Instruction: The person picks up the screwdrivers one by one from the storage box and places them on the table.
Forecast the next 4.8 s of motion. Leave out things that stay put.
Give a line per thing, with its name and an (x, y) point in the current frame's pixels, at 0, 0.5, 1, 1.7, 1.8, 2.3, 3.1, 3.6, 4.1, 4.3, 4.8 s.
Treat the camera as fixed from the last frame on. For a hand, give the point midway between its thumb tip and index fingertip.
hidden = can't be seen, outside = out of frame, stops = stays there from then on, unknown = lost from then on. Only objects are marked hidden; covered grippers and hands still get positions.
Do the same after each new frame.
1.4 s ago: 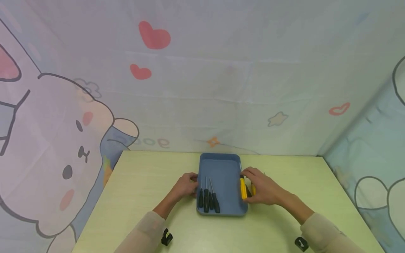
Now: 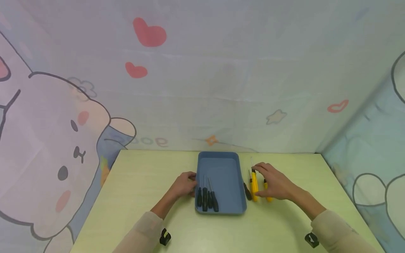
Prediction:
yellow-handled screwdriver: (254, 179) (259, 177) (265, 176) (270, 176) (271, 176) (273, 181) (273, 188) stops
right hand: (249, 177) (254, 176) (259, 175) (264, 175) (265, 175) (266, 180) (266, 187) (266, 188) (267, 186) (264, 179) (253, 169)

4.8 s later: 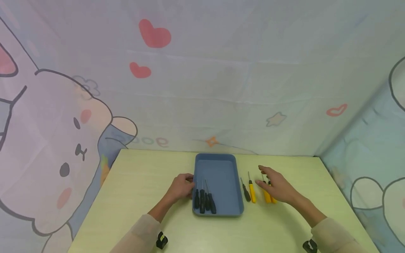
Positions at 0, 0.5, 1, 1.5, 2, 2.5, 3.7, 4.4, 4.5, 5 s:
left hand: (194, 177) (194, 177) (194, 177) (193, 177) (193, 177) (193, 177) (193, 173) (200, 172) (201, 172) (206, 178)
right hand: (253, 171) (244, 167) (236, 169) (234, 172) stops

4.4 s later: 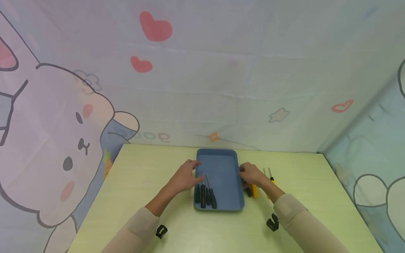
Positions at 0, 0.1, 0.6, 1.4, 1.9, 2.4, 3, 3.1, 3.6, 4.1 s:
left hand: (202, 167) (203, 168) (207, 174) (210, 183) (211, 188) (211, 191) stops

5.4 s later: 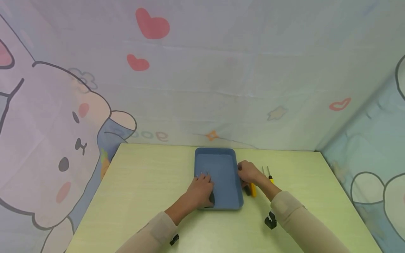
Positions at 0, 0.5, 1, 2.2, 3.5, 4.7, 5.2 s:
left hand: (211, 192) (211, 192) (210, 190) (206, 190) (207, 187) (206, 190) (204, 186)

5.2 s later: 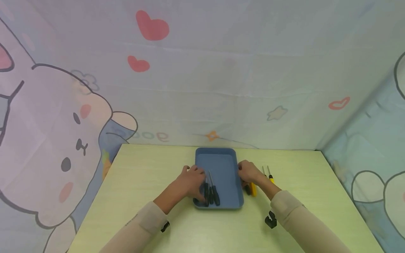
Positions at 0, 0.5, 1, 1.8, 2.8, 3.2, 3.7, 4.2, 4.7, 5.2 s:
black-handled screwdriver: hidden (199, 190) (199, 190) (201, 191) (202, 191) (203, 191) (204, 191) (203, 189) (200, 179) (195, 176)
left hand: (204, 186) (200, 185) (199, 186) (203, 188) (201, 189) (201, 190) (200, 189) (201, 186) (201, 177) (196, 174)

